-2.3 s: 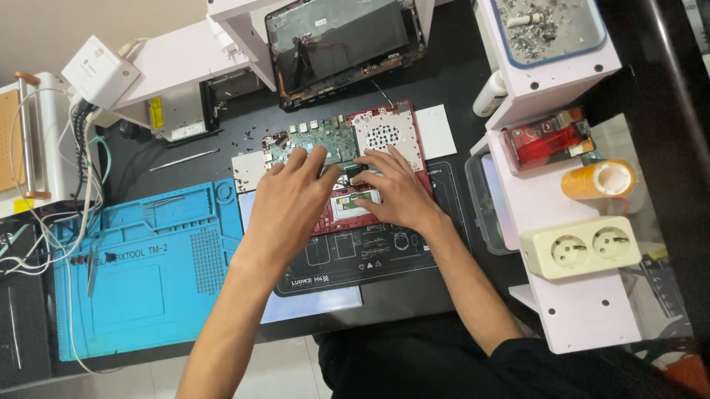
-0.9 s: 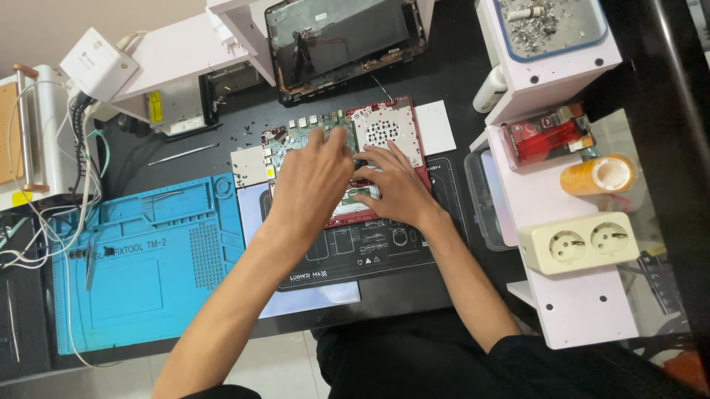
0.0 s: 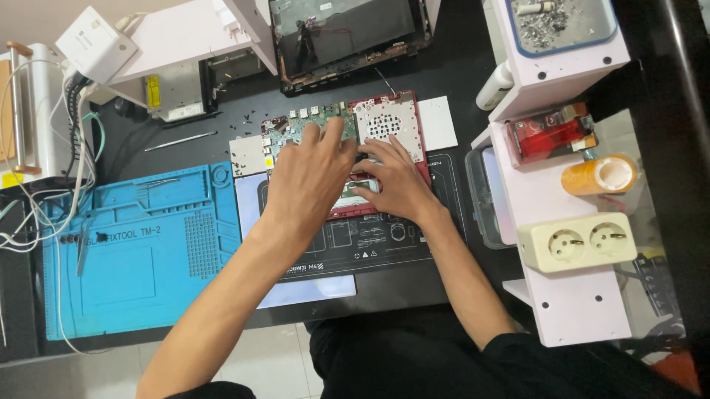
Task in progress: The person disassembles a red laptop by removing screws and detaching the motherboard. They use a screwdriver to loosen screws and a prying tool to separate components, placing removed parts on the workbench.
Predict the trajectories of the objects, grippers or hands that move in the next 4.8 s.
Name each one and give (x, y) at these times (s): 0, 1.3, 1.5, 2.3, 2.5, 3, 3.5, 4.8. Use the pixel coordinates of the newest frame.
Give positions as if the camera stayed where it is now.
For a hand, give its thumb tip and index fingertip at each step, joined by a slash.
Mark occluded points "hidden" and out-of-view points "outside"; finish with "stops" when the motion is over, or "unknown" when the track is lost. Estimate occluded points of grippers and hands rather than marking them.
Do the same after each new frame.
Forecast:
black-handled screwdriver: hidden (342, 179) (341, 180) (326, 162) (335, 159) (349, 176) (353, 175) (404, 173)
left hand: (334, 160)/(332, 153) (322, 169)/(322, 158) (319, 172)/(322, 158) (298, 168)/(304, 158) (308, 167)/(314, 159) (328, 171)/(333, 163) (335, 168)/(337, 162) (380, 159)/(375, 156)
right hand: (357, 193)/(356, 172) (358, 193)/(357, 173) (359, 193)/(356, 173) (370, 167)/(367, 161) (369, 167)/(364, 160) (380, 193)/(378, 172) (380, 195)/(379, 175) (376, 205)/(382, 171)

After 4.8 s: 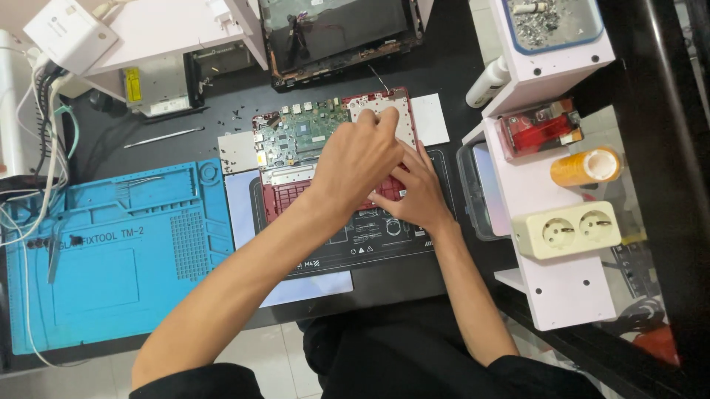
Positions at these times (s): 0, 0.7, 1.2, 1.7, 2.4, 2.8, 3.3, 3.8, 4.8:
red laptop palmrest chassis: (308, 168) (308, 168) (308, 168) (308, 168) (308, 168) (308, 168) (308, 168) (308, 168) (333, 164)
black-handled screwdriver: (399, 165) (379, 167) hidden hidden (336, 165) (257, 223) (226, 269) (186, 267) (196, 239)
left hand: (376, 152)/(371, 149) (366, 147)/(361, 147) (359, 147)/(353, 149) (361, 145)/(356, 142) (329, 160)/(324, 155) (306, 204)/(299, 205) (294, 247)/(296, 248) (236, 264)/(233, 262) (294, 232)/(268, 217)
right hand: (370, 198)/(376, 165) (370, 199)/(376, 171) (375, 192)/(379, 172) (377, 190)/(377, 170) (378, 188)/(378, 170) (387, 187)/(383, 184) (349, 215)/(344, 207) (381, 213)/(379, 195) (422, 205)/(443, 170)

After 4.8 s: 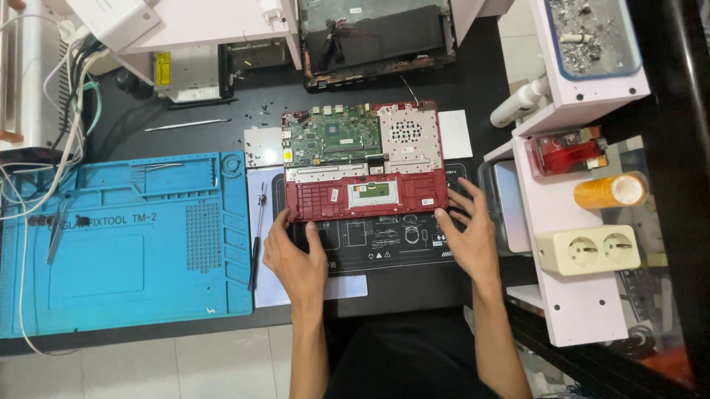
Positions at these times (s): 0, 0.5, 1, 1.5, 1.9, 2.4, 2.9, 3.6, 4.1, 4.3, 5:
silver touchpad module: (373, 194) (373, 194) (373, 194) (373, 189) (392, 245) (411, 197) (404, 35) (376, 44) stops
left hand: (312, 227)/(287, 210) (294, 222)/(274, 210) (284, 221)/(271, 210) (284, 223)/(272, 210) (288, 227)/(277, 213) (309, 232)/(293, 214) (315, 234)/(304, 220) (320, 231)/(312, 218) (302, 156)/(279, 140) (300, 157)/(277, 143) (297, 161)/(276, 149)
right hand: (439, 212)/(460, 180) (449, 210)/(445, 186) (456, 203)/(406, 191) (446, 203)/(395, 194) (438, 262)/(419, 258) (432, 190)/(447, 169) (421, 28)/(435, 16) (393, 120)/(392, 105) (383, 140)/(388, 116) (381, 146)/(389, 115) (386, 145)/(391, 115)

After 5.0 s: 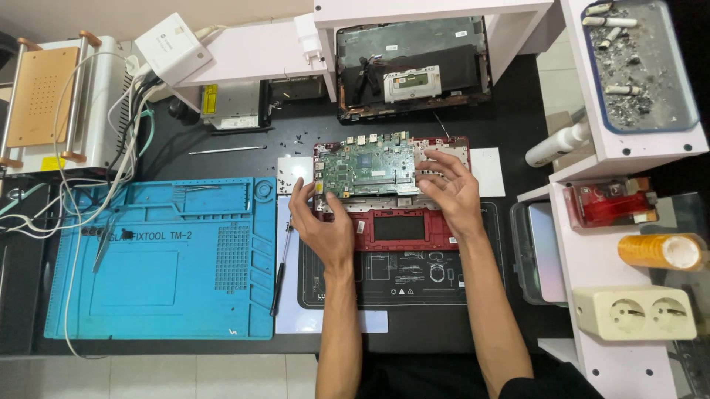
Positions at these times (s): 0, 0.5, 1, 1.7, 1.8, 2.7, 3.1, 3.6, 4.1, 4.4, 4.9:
green motherboard: (365, 165) (383, 159) (418, 61) (428, 65) stops
black-handled screwdriver: (282, 264) (282, 264) (282, 264) (282, 264) (282, 264) (290, 255) (312, 213) (475, 113) (497, 99) (502, 100) (510, 105)
left hand: (330, 196)/(310, 183) (349, 189)/(334, 182) (361, 91)/(362, 78) (329, 120)/(334, 106) (313, 140)/(319, 126) (285, 263)/(276, 267) (289, 222)/(283, 221) (408, 126)/(408, 124) (428, 103)/(432, 107) (436, 100)/(437, 107) (451, 101)/(450, 105)
right hand: (420, 185)/(426, 153) (437, 182)/(438, 145) (476, 76)/(484, 56) (450, 124)/(453, 102) (435, 145)/(437, 123) (424, 170)/(423, 152) (456, 158)/(455, 140) (470, 153)/(472, 135) stops

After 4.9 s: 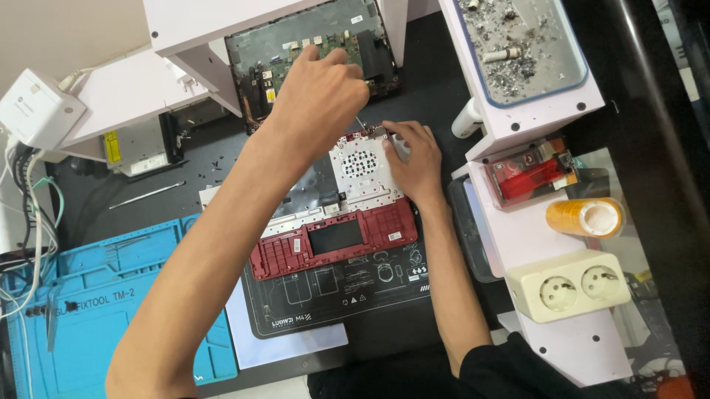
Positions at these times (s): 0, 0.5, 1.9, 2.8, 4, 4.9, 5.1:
black-handled screwdriver: (357, 120) (365, 123) hidden hidden hidden (373, 120) (380, 121)
left hand: (340, 103)/(341, 107) (350, 103)/(349, 105) (372, 105)/(375, 101) (369, 97)/(370, 88) (360, 103)/(360, 97) (352, 101)/(356, 95) (360, 102)/(364, 95)
right hand: (386, 143)/(385, 124) (384, 140)/(385, 124) (385, 142)/(387, 127) (385, 144)/(384, 125) (383, 144)/(385, 126) (401, 130)/(398, 124) (399, 132)/(392, 124)

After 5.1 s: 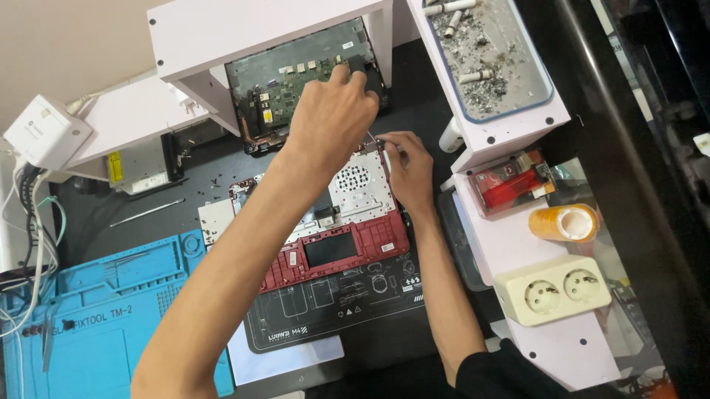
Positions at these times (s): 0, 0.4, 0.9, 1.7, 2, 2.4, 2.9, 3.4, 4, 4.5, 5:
left hand: (350, 117)/(353, 109) (346, 117)/(350, 110) (354, 116)/(357, 111) (368, 113)/(368, 111) (364, 109)/(364, 104) (364, 106)/(364, 101) (369, 113)/(371, 107) (369, 111)/(369, 103) (362, 107)/(363, 100) (352, 114)/(360, 98) (352, 108)/(355, 97)
right hand: (388, 144)/(382, 136) (379, 158)/(378, 138) (376, 157)/(376, 138) (377, 156)/(378, 140) (376, 157)/(377, 140) (376, 156)/(376, 139) (376, 156)/(378, 139) (378, 157)/(379, 141) (376, 156)/(381, 145) (383, 149)/(376, 138) (376, 157)/(376, 140)

